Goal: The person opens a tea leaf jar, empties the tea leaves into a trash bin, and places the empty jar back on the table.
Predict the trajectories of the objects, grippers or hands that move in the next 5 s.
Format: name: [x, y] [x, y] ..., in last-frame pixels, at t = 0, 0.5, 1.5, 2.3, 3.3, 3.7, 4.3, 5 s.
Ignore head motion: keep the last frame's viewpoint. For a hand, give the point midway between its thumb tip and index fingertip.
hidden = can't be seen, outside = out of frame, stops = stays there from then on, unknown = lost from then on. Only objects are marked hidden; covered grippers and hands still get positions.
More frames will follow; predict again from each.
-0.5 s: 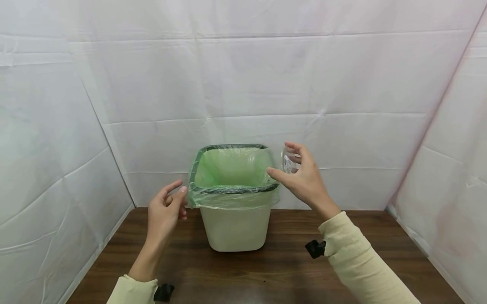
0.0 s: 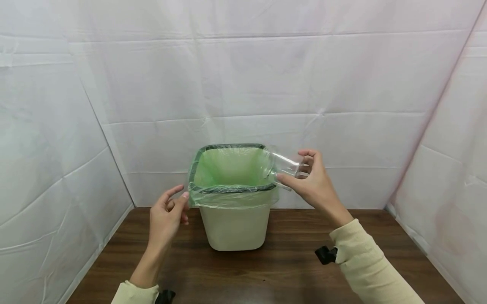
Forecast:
clear plastic jar: [285, 168] [293, 177] [300, 188] [303, 202] [306, 218] [306, 225] [305, 237] [303, 251]
left hand: [190, 188] [192, 194] [195, 204] [202, 211] [210, 216] [211, 217] [213, 219] [217, 223]
right hand: [288, 163] [293, 171] [302, 185] [304, 197] [302, 213] [301, 221] [302, 233] [299, 246]

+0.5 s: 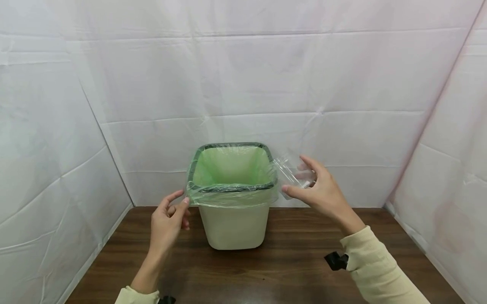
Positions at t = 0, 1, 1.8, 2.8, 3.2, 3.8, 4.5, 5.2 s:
clear plastic jar: [292, 176] [299, 187] [302, 201] [305, 217] [305, 224] [305, 236] [302, 250] [299, 263]
left hand: [191, 193] [194, 203] [201, 210] [209, 215] [210, 216] [212, 218] [216, 222] [219, 225]
right hand: [292, 170] [301, 184] [303, 196] [301, 212] [301, 219] [301, 232] [298, 245] [296, 258]

